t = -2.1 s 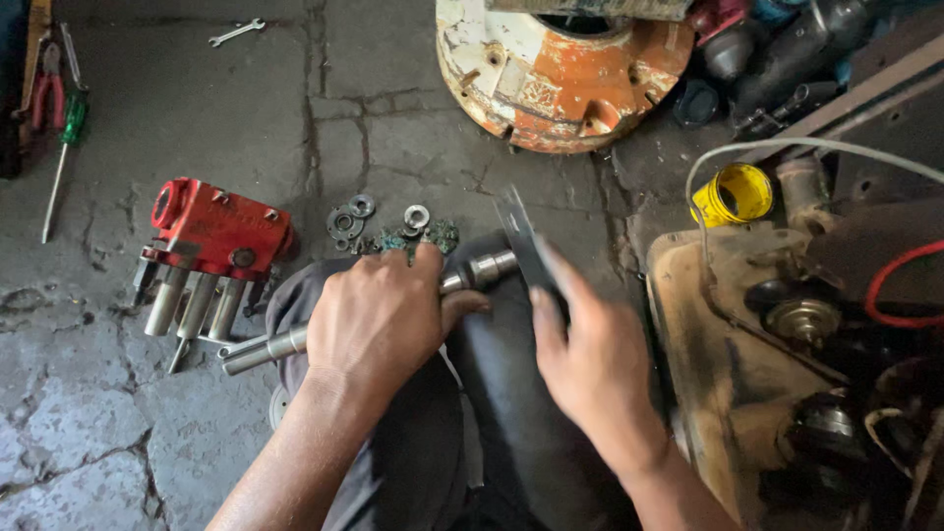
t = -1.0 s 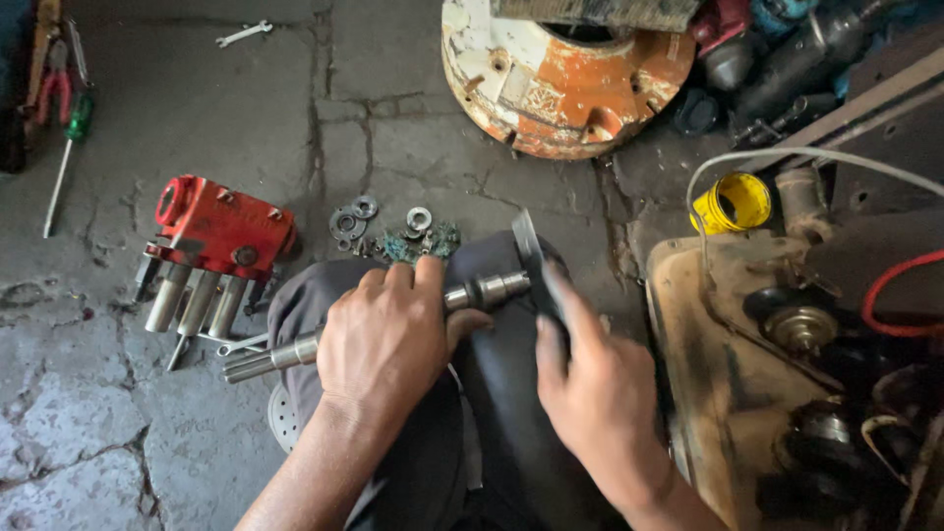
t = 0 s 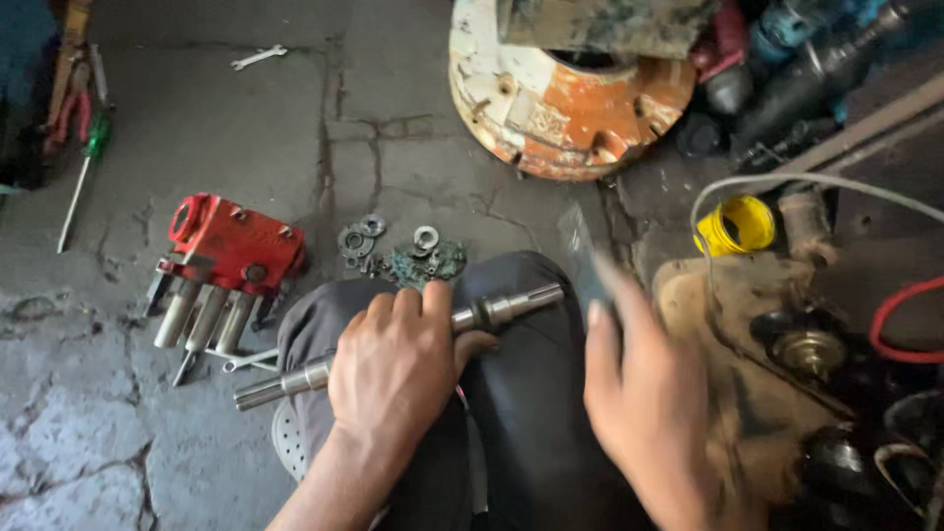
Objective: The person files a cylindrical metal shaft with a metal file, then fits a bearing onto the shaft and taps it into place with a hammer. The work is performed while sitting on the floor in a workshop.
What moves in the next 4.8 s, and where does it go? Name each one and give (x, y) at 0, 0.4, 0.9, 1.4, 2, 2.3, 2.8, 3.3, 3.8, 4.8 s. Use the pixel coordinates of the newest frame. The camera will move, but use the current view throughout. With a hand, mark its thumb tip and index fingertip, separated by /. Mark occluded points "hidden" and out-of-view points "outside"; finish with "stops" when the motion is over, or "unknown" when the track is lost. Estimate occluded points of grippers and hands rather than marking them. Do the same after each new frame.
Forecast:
steel crankshaft: (400, 347) (398, 339) (405, 340) (404, 353) (415, 329) (402, 332) (413, 311) (406, 311) (395, 317) (410, 351)
flat dark metal file blade: (593, 283) (576, 298) (564, 271) (601, 272) (572, 263) (549, 253) (597, 267) (575, 287) (559, 266) (569, 265)
left hand: (492, 336)/(433, 305) (490, 333)/(430, 310) (495, 341)/(433, 317) (496, 344)/(432, 314) (497, 332)/(435, 300) (497, 331)/(434, 304) (500, 316)/(436, 285) (496, 317)/(431, 290) (488, 326)/(438, 287) (868, 364)/(751, 207)
right hand: (588, 302)/(592, 249) (581, 307)/(585, 257) (567, 283)/(571, 236) (596, 282)/(598, 237) (571, 270)/(568, 231) (562, 275)/(563, 233) (588, 272)/(588, 236) (584, 297)/(583, 252) (572, 298)/(571, 255) (569, 284)/(564, 242)

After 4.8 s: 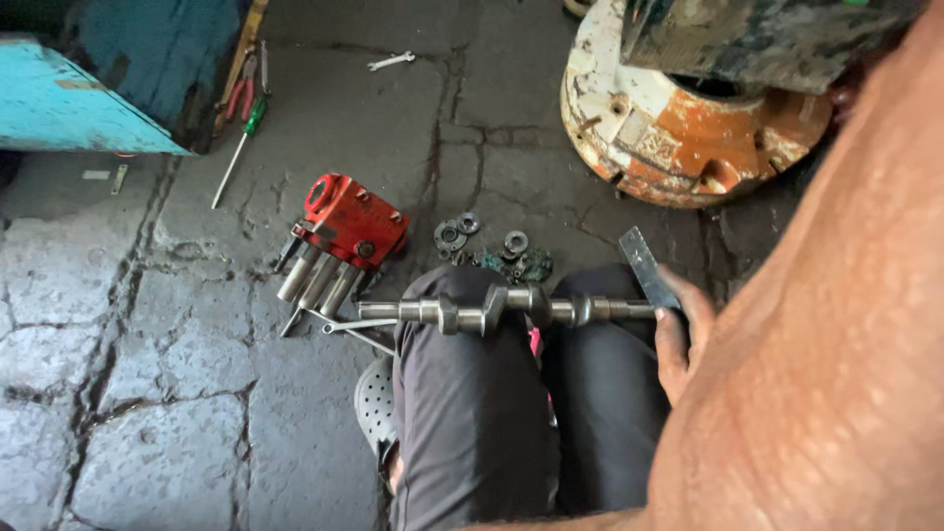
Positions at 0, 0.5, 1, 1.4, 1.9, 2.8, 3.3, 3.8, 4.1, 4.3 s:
steel crankshaft: (509, 307) (509, 307) (509, 307) (495, 314) (494, 310) (484, 325) (487, 307) stops
flat dark metal file blade: (659, 288) (702, 284) (649, 304) (653, 298) (658, 284) (661, 310) (637, 275) (665, 273) (672, 275) (635, 290)
left hand: outside/(880, 244) outside/(840, 295) (822, 495)/(757, 340) (595, 325)/(544, 286) (586, 326)/(536, 305) (577, 327)/(526, 306) (583, 315)/(529, 296) (584, 315)/(532, 295) (582, 317)/(531, 297) (578, 320)/(527, 302)
right hand: (655, 305)/(658, 264) (632, 294)/(637, 253) (646, 335)/(650, 290) (649, 324)/(660, 274) (651, 318)/(682, 250) (651, 312)/(651, 269) (637, 302)/(646, 255) (656, 280)/(657, 241) (660, 282)/(661, 242) (638, 312)/(641, 268)

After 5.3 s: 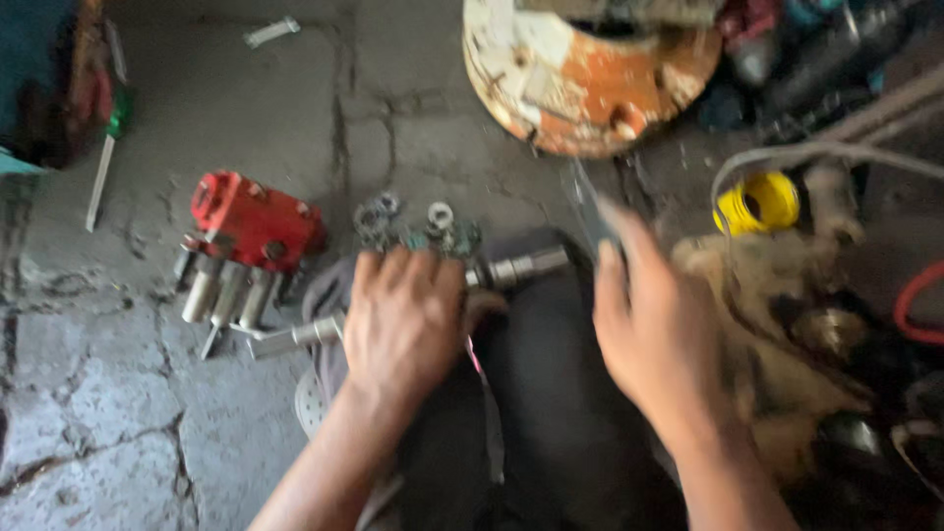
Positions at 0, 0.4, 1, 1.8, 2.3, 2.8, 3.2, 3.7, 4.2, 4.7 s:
flat dark metal file blade: (600, 230) (583, 263) (595, 228) (558, 252) (593, 221) (559, 258) (572, 234) (590, 252) (574, 231) (589, 261)
right hand: (599, 262)/(596, 214) (579, 278)/(577, 231) (597, 261)/(591, 218) (568, 248)/(566, 202) (587, 238)/(585, 200) (580, 283)/(580, 221) (577, 263)/(573, 210) (589, 280)/(587, 225) (575, 248)/(573, 202) (596, 281)/(593, 231)

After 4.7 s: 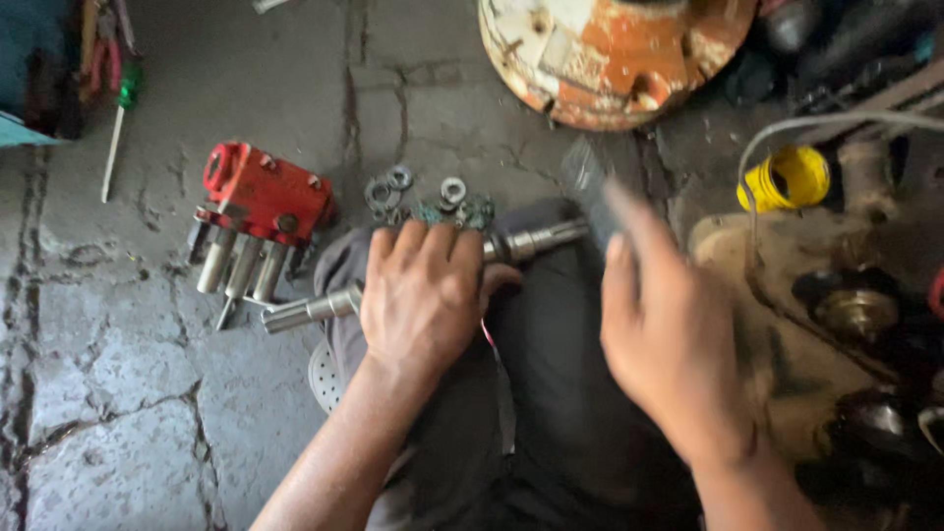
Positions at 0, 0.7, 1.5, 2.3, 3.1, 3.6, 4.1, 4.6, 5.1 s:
steel crankshaft: (426, 274) (425, 276) (429, 279) (420, 274) (414, 251) (416, 255) (415, 252) (415, 261) (419, 262)
flat dark metal file blade: (603, 218) (659, 192) (683, 184) (747, 208) (633, 309) (632, 318) (608, 311) (615, 320) (604, 310)
left hand: (518, 263)/(470, 252) (501, 280)/(487, 237) (498, 280)/(487, 237) (512, 289)/(481, 246) (515, 304)/(457, 267) stops
right hand: (611, 239)/(608, 187) (642, 222)/(642, 188) (594, 244)/(649, 165) (715, 274)/(718, 208) (627, 323)/(625, 296) (613, 320)/(605, 296) (614, 317)/(606, 302) (610, 320)/(590, 296) (604, 309)/(600, 296)

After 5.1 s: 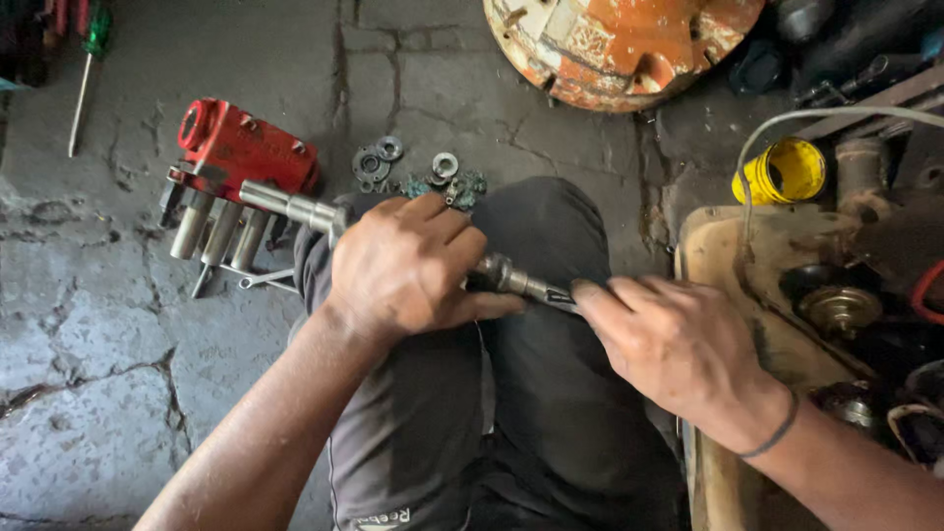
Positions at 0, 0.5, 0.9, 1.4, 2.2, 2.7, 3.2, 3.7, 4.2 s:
steel crankshaft: (410, 248) (407, 238) (406, 231) (406, 242) (412, 239) (409, 227) (411, 242) (416, 250) (413, 264)
flat dark metal file blade: (605, 308) (625, 303) (613, 298) (626, 310) (614, 294) (611, 284) (627, 303) (700, 298) (643, 335)
left hand: (513, 300)/(454, 262) (511, 294)/(453, 259) (509, 294)/(454, 258) (507, 295)/(450, 258) (519, 288)/(461, 250) (519, 287)/(462, 249) (518, 289)/(459, 253) (515, 300)/(471, 255) (529, 268)/(466, 236)
right hand: (604, 308)/(601, 294) (597, 303)/(618, 299) (585, 291)/(607, 291) (592, 278)/(612, 277) (587, 277)/(612, 277) (588, 281)/(613, 285) (598, 279)/(623, 281) (662, 281)/(676, 266) (648, 324)/(627, 271)

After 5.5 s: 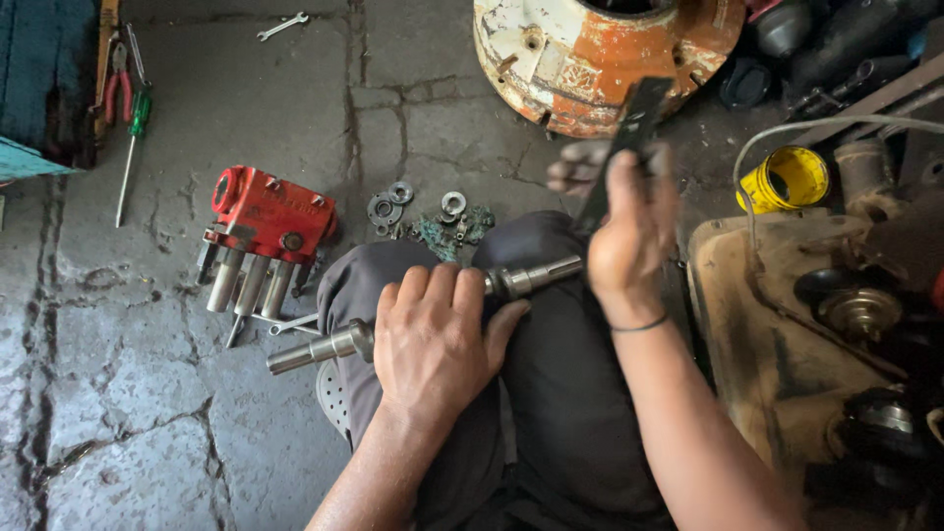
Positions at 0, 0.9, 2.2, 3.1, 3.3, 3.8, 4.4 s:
flat dark metal file blade: (621, 155) (635, 217) (557, 260) (566, 238) (563, 265) (636, 260) (585, 254)
left hand: (523, 307)/(473, 301) (520, 310)/(474, 303) (538, 301)/(482, 304) (539, 298)/(481, 309) (537, 295)/(481, 306) (541, 292)/(483, 296) (549, 321)/(483, 290)
right hand: (622, 143)/(605, 144) (616, 228)/(627, 180) (561, 286)/(558, 227) (566, 265)/(570, 215) (569, 281)/(572, 228) (621, 282)/(640, 226) (590, 300)/(600, 238)

